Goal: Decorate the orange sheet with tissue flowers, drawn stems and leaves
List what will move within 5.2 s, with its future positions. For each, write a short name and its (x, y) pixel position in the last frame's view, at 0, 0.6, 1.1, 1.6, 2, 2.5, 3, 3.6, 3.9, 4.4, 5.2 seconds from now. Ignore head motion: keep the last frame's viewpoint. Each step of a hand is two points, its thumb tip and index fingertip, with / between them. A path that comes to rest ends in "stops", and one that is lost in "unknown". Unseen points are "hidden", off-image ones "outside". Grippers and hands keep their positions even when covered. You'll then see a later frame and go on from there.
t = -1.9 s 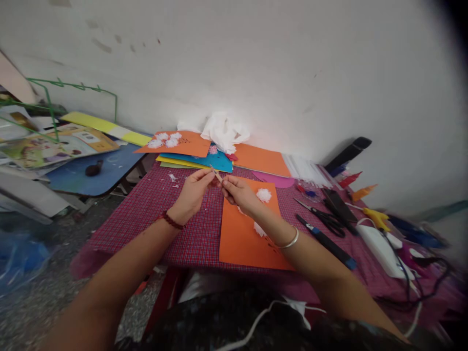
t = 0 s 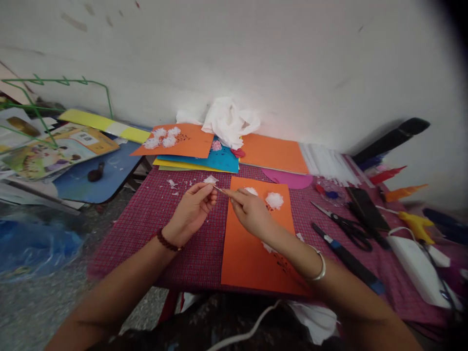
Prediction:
thin wooden paintbrush: (225, 193) (280, 186) (307, 162) (301, 164) (301, 167) (302, 168) (301, 169) (303, 162) (307, 180) (309, 202) (295, 218)
left hand: (216, 187)/(212, 188) (277, 180)/(264, 177) (310, 151)/(301, 147) (304, 155)/(290, 157) (306, 156)/(296, 158) (303, 161)/(295, 157) (302, 164)/(293, 161) (301, 158)/(287, 169) (276, 159)/(263, 178) (214, 201)/(208, 206) (221, 190)/(218, 195)
right hand: (233, 200)/(219, 192) (279, 192)/(261, 179) (303, 168)/(291, 161) (299, 170)/(286, 165) (295, 174)/(282, 170) (296, 173)/(284, 174) (294, 173)/(289, 180) (304, 165)/(288, 173) (307, 176)/(289, 189) (297, 209)/(300, 213) (289, 224)/(287, 229)

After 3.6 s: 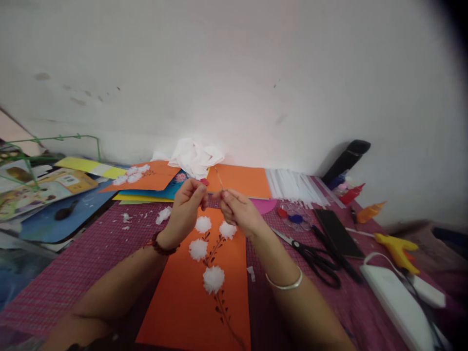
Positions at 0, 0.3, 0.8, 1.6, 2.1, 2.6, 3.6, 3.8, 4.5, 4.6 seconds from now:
thin wooden paintbrush: (223, 188) (216, 205) (241, 228) (244, 247) (239, 243) (260, 229) (273, 211) (271, 214) (296, 271) (298, 269)
small white paper scrap: (251, 273) (251, 273) (251, 273) (251, 273) (251, 273) (251, 273) (259, 263) hidden hidden hidden
left hand: (208, 185)/(204, 196) (185, 188)/(179, 205) (152, 232)/(144, 238) (175, 220)/(173, 226) (163, 214)/(171, 211) (196, 209)/(195, 198) (248, 263)/(248, 261) (256, 254)/(253, 256) (162, 236)/(173, 218) (168, 240)/(178, 223)
right hand: (221, 190)/(213, 199) (211, 201)/(204, 214) (231, 237)/(235, 240) (235, 255)/(237, 261) (237, 255)/(234, 254) (259, 234)/(254, 233) (272, 218)/(263, 217) (271, 222)/(265, 221) (297, 284)/(296, 274) (298, 280)/(297, 271)

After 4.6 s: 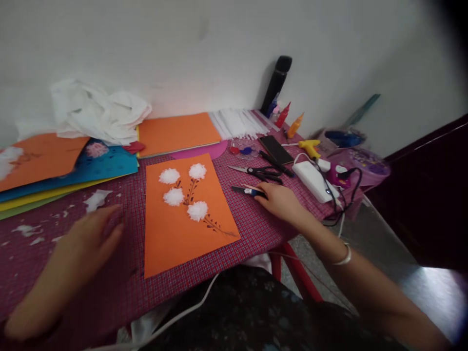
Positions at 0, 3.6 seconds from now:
thin wooden paintbrush: (255, 188) (273, 144)
right hand: (256, 195)/(255, 190) (275, 148)/(277, 144)

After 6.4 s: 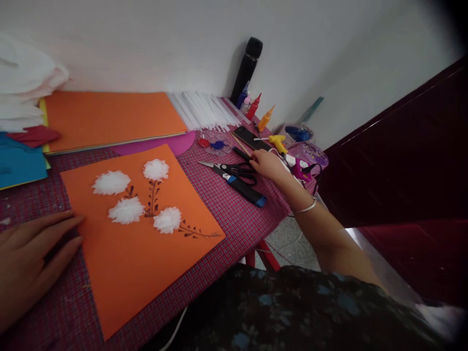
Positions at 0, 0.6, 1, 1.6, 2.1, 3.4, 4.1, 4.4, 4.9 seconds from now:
black marker with blue end: (247, 158) (253, 158) (229, 194) (178, 306) (201, 251) (164, 156) (169, 154) (167, 162) (154, 152)
black marker cap: (238, 151) (240, 153) (209, 170) (166, 286) (27, 304) (163, 291) (151, 296) (153, 296) (158, 294)
right hand: (252, 161)/(251, 159) (260, 164)/(255, 158) (238, 194)/(233, 193) (185, 298)/(193, 291) (218, 236)/(221, 241) (180, 138)/(175, 153) (183, 148)/(186, 150) (182, 157)/(184, 157) (170, 157)/(171, 150)

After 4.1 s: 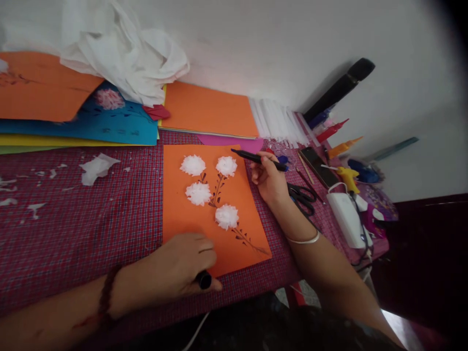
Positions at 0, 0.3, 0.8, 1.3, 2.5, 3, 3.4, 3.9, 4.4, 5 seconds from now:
black marker with blue end: (259, 159) (257, 167) (257, 156) (252, 150) (245, 168) (252, 163) (252, 164) (256, 162) (262, 156) (260, 156)
left hand: (226, 285)/(201, 277) (222, 283)/(202, 277) (220, 282)/(203, 275) (221, 279)/(204, 274) (220, 278)/(203, 275) (220, 278)/(204, 273) (220, 278)/(203, 275) (222, 277)/(203, 275) stops
right hand: (263, 154)/(260, 156) (259, 162)/(257, 162) (250, 159)/(252, 153) (246, 150)/(244, 149) (246, 170)/(243, 163) (252, 158)/(253, 160) (248, 160)/(250, 162) (258, 155)/(260, 158) (266, 149)/(265, 157) (263, 148)/(264, 154)

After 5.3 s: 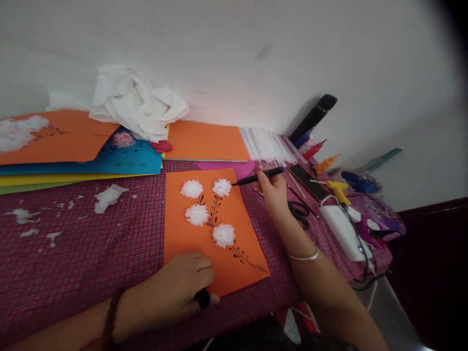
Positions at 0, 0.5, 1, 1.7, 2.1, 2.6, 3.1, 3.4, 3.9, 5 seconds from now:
black marker with blue end: (258, 176) (258, 181) (255, 185) (251, 188) (250, 187) (253, 183) (249, 181) (255, 177) (249, 185) (260, 184)
right hand: (257, 173)/(259, 174) (249, 179)/(252, 182) (248, 186)/(249, 185) (245, 187)/(246, 186) (246, 186)/(246, 184) (247, 185)/(247, 182) (248, 175)/(249, 179) (257, 168)/(256, 177) (244, 184)/(245, 185) (256, 181)/(254, 181)

